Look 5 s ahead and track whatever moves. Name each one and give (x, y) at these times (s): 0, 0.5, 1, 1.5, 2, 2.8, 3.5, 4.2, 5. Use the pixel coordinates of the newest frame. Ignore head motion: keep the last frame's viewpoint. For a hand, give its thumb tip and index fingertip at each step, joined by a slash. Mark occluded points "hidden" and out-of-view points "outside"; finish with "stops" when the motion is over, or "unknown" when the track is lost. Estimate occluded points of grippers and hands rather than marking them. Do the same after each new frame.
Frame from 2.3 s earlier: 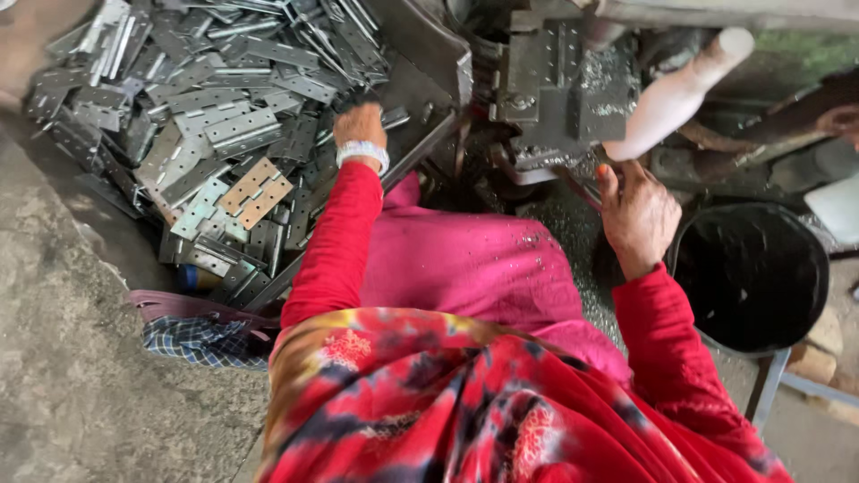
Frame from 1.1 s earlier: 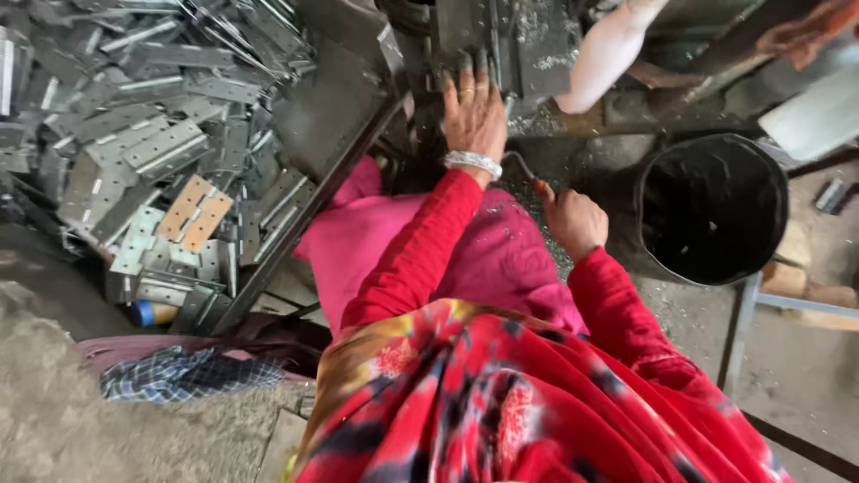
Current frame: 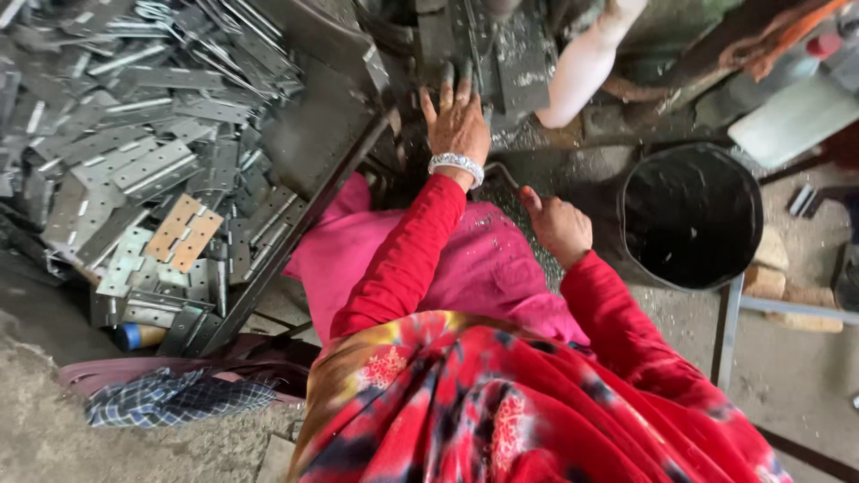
bent metal lever handle: (511, 181) (511, 180) (510, 188) (509, 187) (504, 189) (525, 191) (514, 183) (512, 187) (510, 198)
dark steel hinge: (470, 60) (461, 46) (463, 50) (465, 42) (452, 35) (471, 81) (465, 99) (468, 93) (472, 86)
left hand: (477, 109)/(473, 89) (482, 111)/(469, 85) (499, 102)/(470, 81) (502, 91)/(463, 57) (501, 85)/(457, 56) (493, 109)/(478, 97) (485, 129)/(460, 92) (492, 125)/(470, 102) (484, 128)/(466, 112)
right hand: (525, 192)/(542, 218) (525, 196)/(536, 227) (526, 207)/(534, 238) (527, 194)/(534, 217) (520, 206)/(535, 234) (548, 160)/(543, 166) (535, 159)/(545, 168) (530, 192)/(546, 215) (523, 213)/(531, 241)

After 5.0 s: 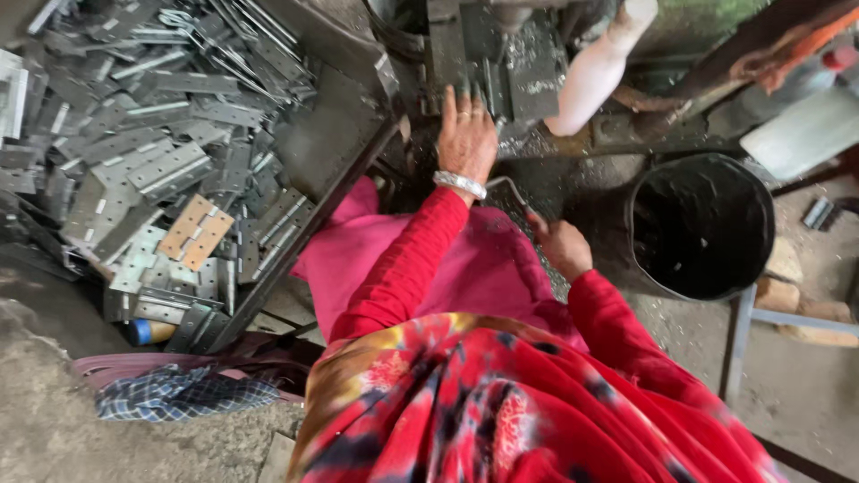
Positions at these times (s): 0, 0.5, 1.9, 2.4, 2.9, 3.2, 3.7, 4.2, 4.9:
bent metal lever handle: (518, 196) (515, 186) (541, 196) (540, 207) (522, 164) (522, 163) (516, 166) (532, 158) (532, 166)
dark steel hinge: (483, 83) (474, 57) (478, 46) (488, 49) stops
dark steel hinge: hidden hidden hidden hidden hidden hidden (289, 146) (300, 94) (491, 102)
left hand: (494, 125)/(476, 109) (484, 104)/(473, 93) (518, 99)/(474, 63) (470, 166)/(467, 137) (304, 96)/(293, 78) (322, 107)/(312, 102) (276, 145)/(261, 150) (316, 100)/(302, 96) (511, 129)/(491, 117)
right hand: (531, 211)/(539, 239) (528, 204)/(549, 228) (553, 173)/(565, 212) (538, 223)/(567, 219) (544, 136)/(576, 151) (544, 133)/(572, 146) (541, 153)/(565, 161) (552, 150)/(572, 148) (539, 183)/(565, 184)

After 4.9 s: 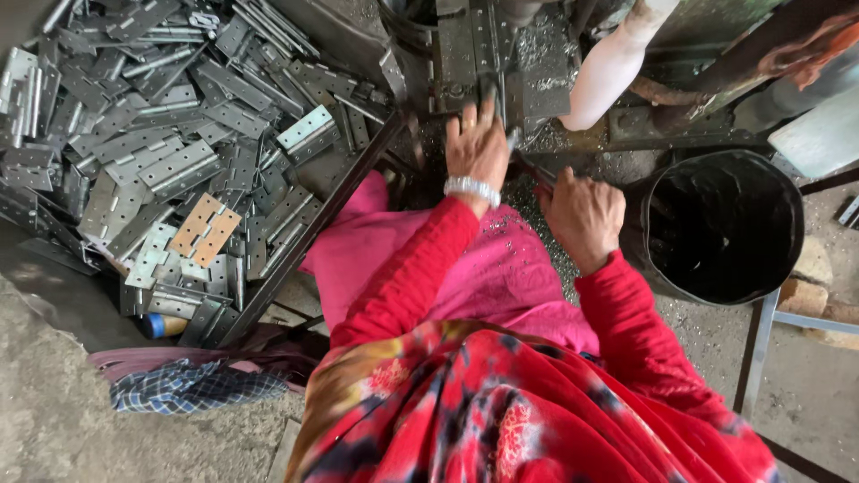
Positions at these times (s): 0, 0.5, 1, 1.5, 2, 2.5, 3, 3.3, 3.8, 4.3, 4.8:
bent metal lever handle: (534, 172) (538, 190) (532, 185) (532, 194) (530, 199) (531, 175) (535, 176) (530, 177) (531, 188) (524, 196) (527, 193)
dark steel hinge: (494, 105) (491, 86) (489, 67) (491, 65) (488, 50) (493, 104) (499, 83) (491, 120) (493, 99) (489, 87) (486, 81)
left hand: (514, 133)/(494, 120) (501, 113)/(493, 97) (509, 103)/(493, 92) (497, 98)/(487, 87) (489, 89)/(487, 67) (480, 152)/(485, 124) (510, 98)/(499, 94) (494, 152)/(487, 131) (516, 123)/(491, 85) (494, 118)/(481, 100) (505, 109)/(489, 94)
right hand: (541, 190)/(568, 191) (541, 216)/(572, 219) (541, 202)/(567, 213) (543, 211)/(572, 221) (541, 213)/(566, 222) (539, 169)/(561, 163) (534, 178)/(554, 176) (532, 185)/(551, 182) (531, 197)/(557, 196) (532, 216)/(548, 227) (542, 200)/(559, 213)

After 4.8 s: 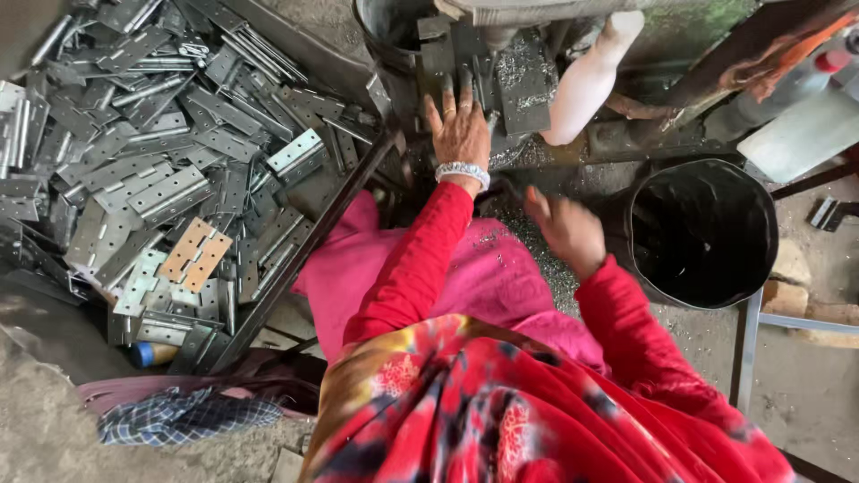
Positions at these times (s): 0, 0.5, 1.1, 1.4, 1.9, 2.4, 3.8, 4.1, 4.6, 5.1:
bent metal lever handle: (515, 192) (516, 193) (511, 187) (517, 193) (518, 180) (518, 179) (517, 173) (513, 179) (515, 196) (517, 192)
dark steel hinge: (471, 83) (470, 67) (463, 39) (463, 45) (463, 45) (463, 45) (463, 45) hidden hidden hidden
shiny steel hinge: (295, 153) (295, 153) (295, 153) (295, 153) (298, 142) (309, 142) (474, 99) (471, 81) stops
left hand: (490, 110)/(474, 96) (477, 105)/(469, 97) (490, 85)/(471, 68) (475, 137)/(467, 107) (319, 165)/(302, 135) (321, 161)/(297, 149) (496, 133)/(475, 104) (498, 109)/(468, 87) (495, 112)/(470, 91) (492, 118)/(471, 100)
right hand: (530, 198)/(548, 211) (532, 205)/(550, 221) (529, 208)/(550, 230) (533, 205)/(550, 213) (538, 162)/(549, 162) (538, 158)/(551, 161) (532, 167)/(551, 175) (528, 191)/(552, 198) (529, 205)/(546, 225) (530, 204)/(550, 224)

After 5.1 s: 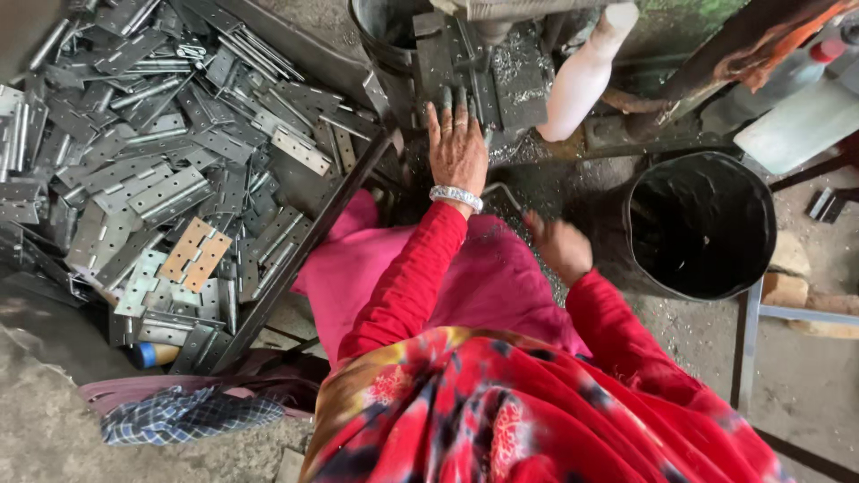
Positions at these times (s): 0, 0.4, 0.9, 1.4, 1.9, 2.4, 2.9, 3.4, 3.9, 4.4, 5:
bent metal lever handle: (513, 199) (507, 182) (508, 191) (510, 195) (510, 195) (515, 194) (504, 184) (501, 184) (500, 182) (508, 194) (507, 188)
shiny steel hinge: (470, 91) (463, 74) (464, 73) (461, 61) (460, 96) (476, 92) (463, 110) (461, 108) (462, 102) (464, 104) (462, 95)
left hand: (487, 126)/(466, 109) (481, 120)/(465, 106) (470, 116)/(461, 96) (469, 99)/(462, 86) (470, 146)/(461, 112) (493, 113)/(490, 102) (489, 141)/(466, 100) (485, 133)/(465, 99) (482, 136)/(466, 105) (475, 139)/(463, 103) (480, 130)/(465, 115)
right hand: (526, 210)/(546, 230) (523, 209)/(540, 209) (524, 209)/(541, 222) (525, 213)/(539, 215) (528, 181)/(545, 181) (522, 169)/(538, 170) (517, 172)/(536, 179) (516, 175)/(534, 178) (514, 197)/(540, 210) (517, 208)/(543, 225) (512, 195)/(539, 211)

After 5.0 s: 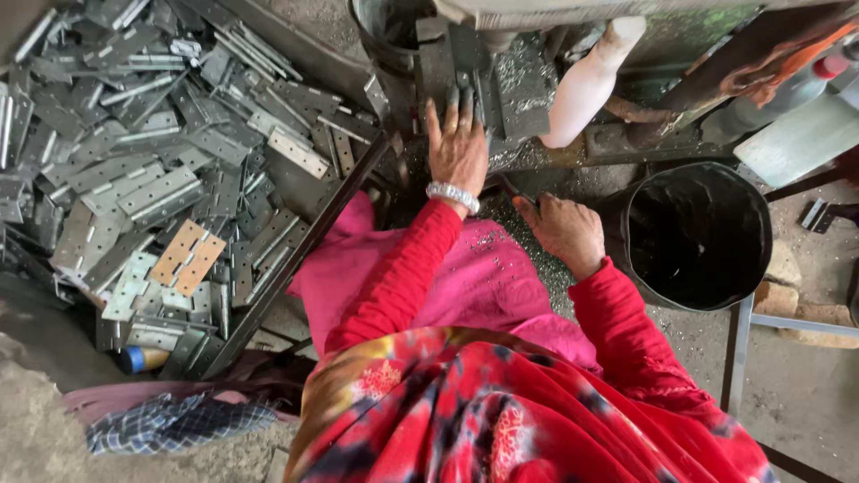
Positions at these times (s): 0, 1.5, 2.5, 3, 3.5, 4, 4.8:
shiny steel hinge: (471, 94) (471, 57) (482, 117) (476, 103) (474, 91) stops
dark steel hinge: hidden hidden hidden hidden hidden (356, 121) (344, 147)
left hand: (487, 131)/(473, 114) (473, 104)/(467, 86) (494, 163)/(474, 130) (485, 154)/(470, 132) (482, 164)/(476, 165) (357, 144)/(363, 120) (348, 158)/(342, 139)
right hand: (519, 199)/(546, 214) (531, 207)/(551, 227) (521, 202)/(546, 218) (524, 221)/(546, 239) (529, 198)/(551, 201) (539, 154)/(564, 166) (531, 178)/(554, 166)

